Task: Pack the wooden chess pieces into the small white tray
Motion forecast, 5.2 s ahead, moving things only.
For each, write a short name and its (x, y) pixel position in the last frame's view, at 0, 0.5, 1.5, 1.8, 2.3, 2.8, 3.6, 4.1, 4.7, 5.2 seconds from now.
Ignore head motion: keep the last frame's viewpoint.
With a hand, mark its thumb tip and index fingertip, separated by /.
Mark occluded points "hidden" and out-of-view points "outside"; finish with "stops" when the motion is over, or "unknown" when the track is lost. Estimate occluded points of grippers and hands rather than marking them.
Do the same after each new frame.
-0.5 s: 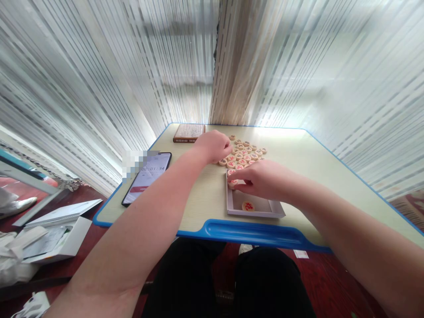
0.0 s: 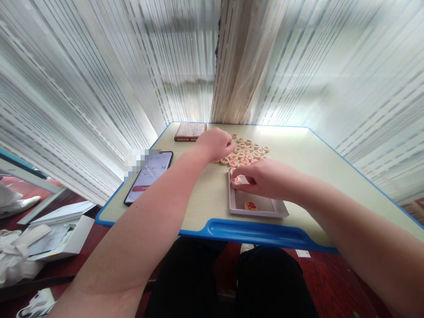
round wooden chess piece with red character: (250, 206) (249, 205) (241, 194) (238, 193) (238, 195) (236, 196) (233, 192) (233, 191) (235, 196) (235, 196)
left hand: (234, 144)/(225, 152) (230, 145)/(224, 153) (231, 147)/(225, 153) (230, 147)/(224, 153) (231, 147)/(224, 153) (232, 147)/(225, 153) (229, 162)/(227, 165) (231, 171)/(229, 177) (231, 179)/(229, 181) (236, 143)/(235, 147)
right hand: (240, 184)/(236, 182) (249, 201)/(262, 202) (243, 195)/(254, 197) (246, 195)/(247, 195) (240, 195)/(247, 194) (243, 200)/(246, 197) (237, 192)/(250, 195) (236, 192)/(249, 194) (265, 172)/(260, 174) (259, 171)/(258, 177)

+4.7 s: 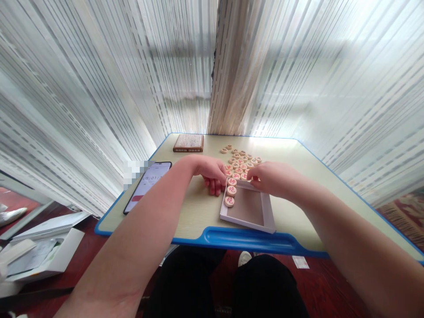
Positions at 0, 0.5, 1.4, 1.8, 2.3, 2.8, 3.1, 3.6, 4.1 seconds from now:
left hand: (226, 188)/(224, 190) (230, 154)/(229, 158) (224, 154)/(231, 159) (222, 157)/(230, 159) (215, 166)/(226, 161) (214, 168)/(224, 163) (214, 168)/(225, 165) (221, 168)/(231, 167) (223, 166)/(232, 166)
right hand: (257, 180)/(252, 182) (251, 180)/(251, 185) (267, 167)/(255, 162) (270, 164)/(256, 167) (253, 166)/(249, 174) (256, 170)/(248, 172) (254, 171)/(246, 172) (251, 169)/(244, 172) (250, 184)/(244, 184)

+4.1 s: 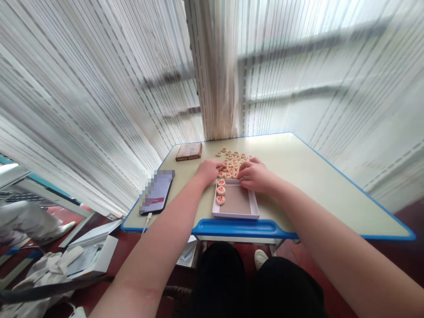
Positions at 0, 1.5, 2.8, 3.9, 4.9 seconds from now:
small white tray: (235, 200) (232, 193) (234, 187) stops
left hand: (218, 168)/(227, 167) (219, 170)/(217, 169) (222, 164)/(221, 161) (214, 172)/(219, 173) (216, 170)/(219, 173)
right hand: (242, 181)/(237, 182) (236, 174)/(235, 178) (233, 166)/(230, 166) (223, 188)/(225, 188) (224, 190)/(219, 189)

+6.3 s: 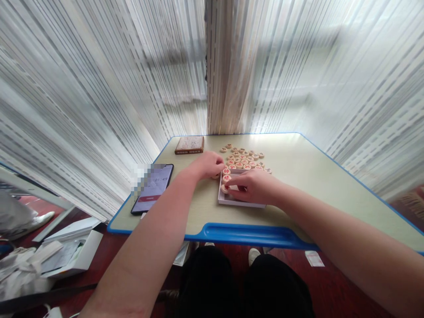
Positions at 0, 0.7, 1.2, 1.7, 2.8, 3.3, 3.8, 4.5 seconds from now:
right hand: (229, 190)/(227, 191) (230, 185)/(228, 188) (232, 180)/(230, 180) (232, 180)/(229, 180) (236, 176)/(230, 177) (237, 178)/(229, 176) (235, 178)/(228, 179) (246, 170)/(241, 171)

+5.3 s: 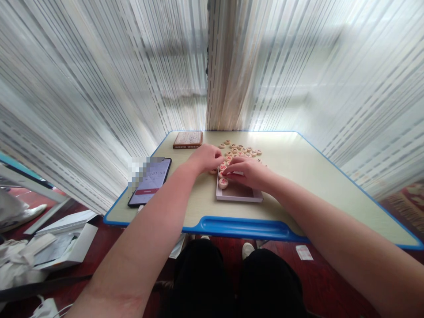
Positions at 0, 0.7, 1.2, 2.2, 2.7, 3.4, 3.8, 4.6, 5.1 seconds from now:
left hand: (221, 159)/(218, 165) (222, 160)/(219, 165) (221, 160)/(219, 165) (220, 160)/(217, 165) (221, 159)/(218, 164) (218, 160)/(220, 164) (213, 157)/(220, 158) (209, 159)/(218, 154) (219, 159)/(221, 157)
right hand: (227, 175)/(223, 176) (229, 174)/(223, 176) (226, 176)/(221, 175) (223, 184)/(224, 184) (228, 174)/(227, 174) (240, 170)/(236, 171) (234, 164)/(230, 165) (235, 158)/(229, 163) (236, 154)/(232, 161)

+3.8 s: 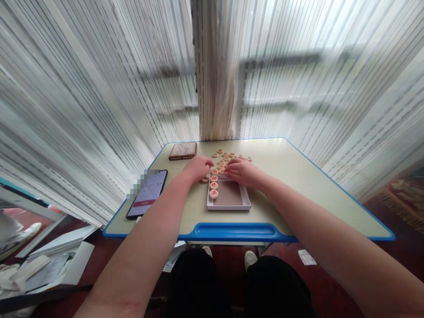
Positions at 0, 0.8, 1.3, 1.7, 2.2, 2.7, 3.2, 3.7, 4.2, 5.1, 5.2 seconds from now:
round wooden chess piece with red character: hidden hidden hidden hidden hidden hidden (227, 170) (228, 172) (227, 200) (221, 203) (219, 203)
left hand: (207, 166)/(213, 167) (203, 168)/(211, 162) (212, 168)/(214, 165) (212, 169)/(214, 160) (209, 159)/(213, 157) (211, 165)/(214, 161) (210, 168)/(212, 168) (211, 165)/(214, 166) (215, 170)/(214, 172) stops
right hand: (226, 172)/(223, 172) (226, 166)/(221, 171) (227, 162)/(225, 168) (233, 168)/(224, 170) (232, 168)/(225, 170) (232, 169)/(224, 168) (231, 171)/(225, 170) (231, 169)/(224, 170) (227, 199)/(227, 199) stops

